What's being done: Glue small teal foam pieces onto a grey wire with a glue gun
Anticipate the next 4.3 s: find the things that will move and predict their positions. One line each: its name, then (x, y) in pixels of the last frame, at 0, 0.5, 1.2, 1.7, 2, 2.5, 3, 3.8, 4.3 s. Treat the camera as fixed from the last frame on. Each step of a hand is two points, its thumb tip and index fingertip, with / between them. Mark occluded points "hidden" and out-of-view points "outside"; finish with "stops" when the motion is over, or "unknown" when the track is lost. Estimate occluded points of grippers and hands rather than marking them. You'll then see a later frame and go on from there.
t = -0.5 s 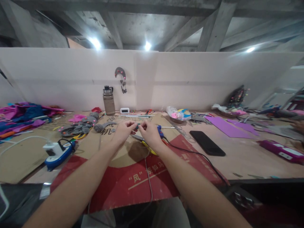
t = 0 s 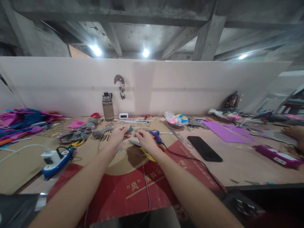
blue glue gun: (156, 135) (154, 132) (150, 120) (142, 121) (137, 122) (136, 123) (136, 124) (139, 121) (152, 132)
grey wire with teal foam piece: (131, 129) (115, 121) (122, 123) (121, 122) (122, 123) (122, 123) (122, 124) (120, 122) (126, 124)
left hand: (130, 126)/(130, 129) (113, 119)/(114, 120) (121, 121)/(121, 121) (119, 120)/(119, 120) (120, 120)/(121, 120) (121, 120)/(121, 121) (121, 121)/(122, 121) (118, 120)/(119, 120) (124, 122)/(126, 121)
right hand: (136, 134)/(135, 137) (140, 135)/(139, 141) (149, 129)/(147, 125) unknown

